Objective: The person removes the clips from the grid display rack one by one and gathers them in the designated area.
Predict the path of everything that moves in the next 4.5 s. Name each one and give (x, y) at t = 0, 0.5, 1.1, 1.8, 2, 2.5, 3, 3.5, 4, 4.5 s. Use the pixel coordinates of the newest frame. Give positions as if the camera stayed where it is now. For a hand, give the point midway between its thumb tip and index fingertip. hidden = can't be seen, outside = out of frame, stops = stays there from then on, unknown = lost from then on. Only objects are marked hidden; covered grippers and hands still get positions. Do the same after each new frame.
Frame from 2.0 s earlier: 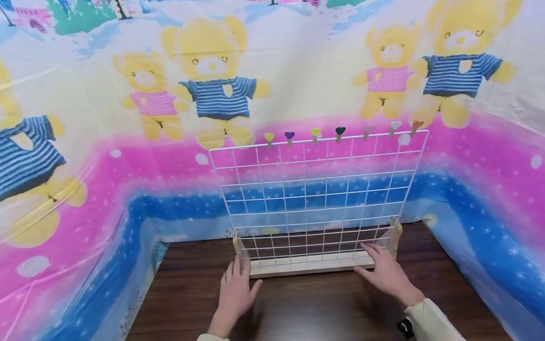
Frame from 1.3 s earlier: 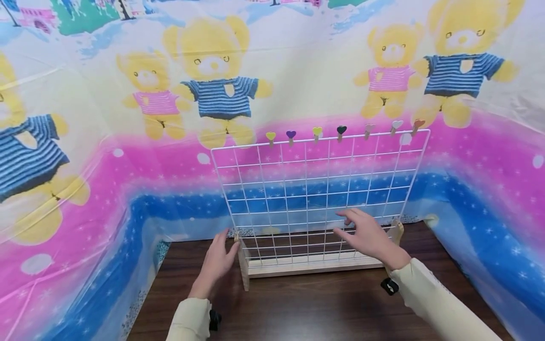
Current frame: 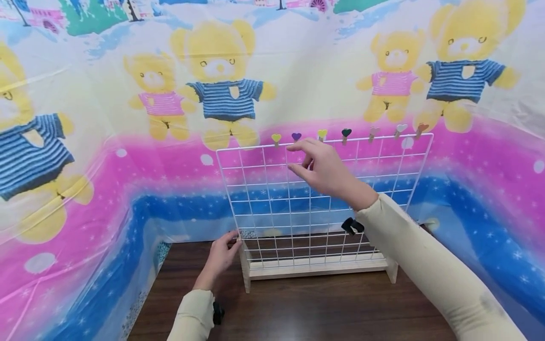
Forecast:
yellow heart clip: (276, 139) (276, 139) (276, 139) (275, 142) (276, 141) (277, 142) (285, 176) (291, 218) (295, 255) (293, 280)
right hand: (281, 160) (268, 140) (266, 141) (266, 144) (267, 144) (269, 145) (278, 175) (283, 215) (286, 251) (285, 273)

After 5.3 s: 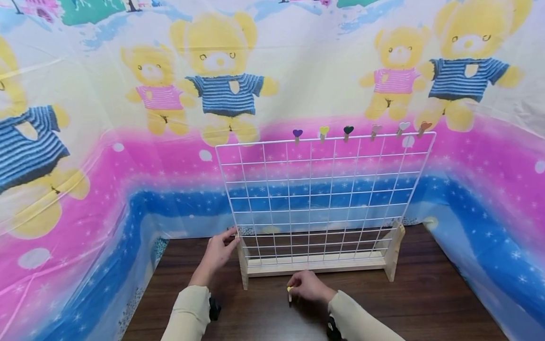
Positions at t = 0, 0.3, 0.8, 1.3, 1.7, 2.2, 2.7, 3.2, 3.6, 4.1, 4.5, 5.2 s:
right hand: (283, 284) (282, 288) (281, 288) (280, 287) (280, 287) (282, 280) (285, 265) (284, 241) (286, 217) (287, 189) (288, 162) (288, 138)

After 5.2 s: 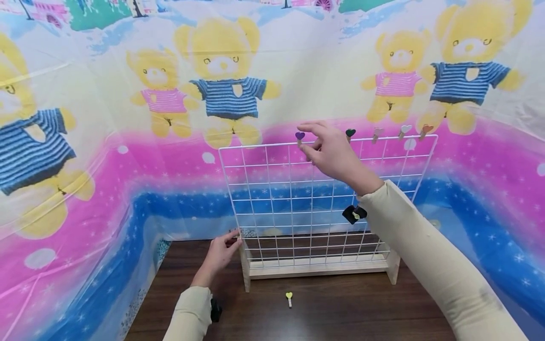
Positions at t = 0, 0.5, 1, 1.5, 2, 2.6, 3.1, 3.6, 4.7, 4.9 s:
purple heart clip: (300, 136) (300, 137) (299, 138) (300, 139) (301, 139) (302, 146) (302, 177) (306, 216) (311, 282) (309, 287)
right hand: (291, 140) (290, 138) (290, 139) (292, 139) (293, 138) (294, 145) (295, 176) (296, 214) (303, 276) (303, 281)

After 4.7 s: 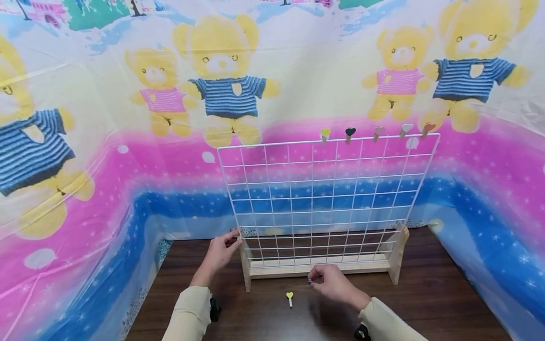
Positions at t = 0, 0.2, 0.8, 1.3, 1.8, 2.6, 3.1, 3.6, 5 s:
purple heart clip: (311, 282) (309, 288) (307, 297) (303, 297) stops
right hand: (303, 276) (303, 281) (298, 287) (295, 290) (293, 288) (300, 276) (305, 259) (304, 239) (317, 144)

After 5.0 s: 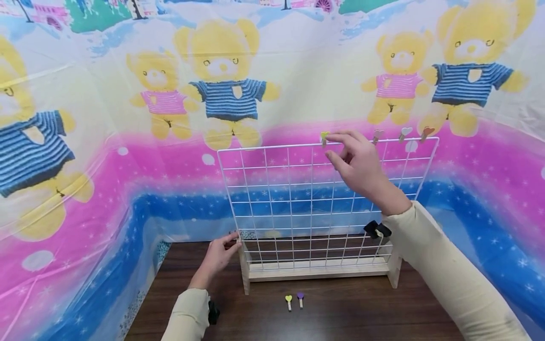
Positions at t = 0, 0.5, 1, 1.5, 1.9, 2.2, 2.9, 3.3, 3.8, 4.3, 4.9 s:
yellow heart clip: (324, 137) (324, 137) (325, 138) (324, 140) (321, 142) (322, 160) (321, 219) (322, 240) (322, 265) (320, 282) (318, 295)
right hand: (317, 147) (315, 136) (312, 137) (313, 137) (310, 141) (310, 159) (311, 216) (312, 236) (312, 259) (311, 276) (309, 287)

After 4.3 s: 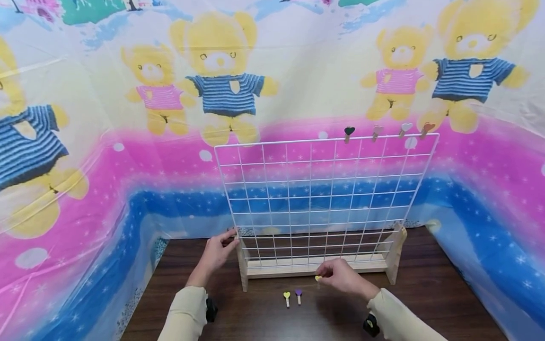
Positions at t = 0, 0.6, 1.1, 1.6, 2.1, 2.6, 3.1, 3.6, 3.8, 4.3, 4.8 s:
yellow heart clip: (318, 279) (316, 291) (315, 294) stops
right hand: (309, 273) (307, 284) (307, 287) (305, 284) (304, 284) (304, 284) (310, 269) (317, 246) (320, 238) (329, 209) (333, 171)

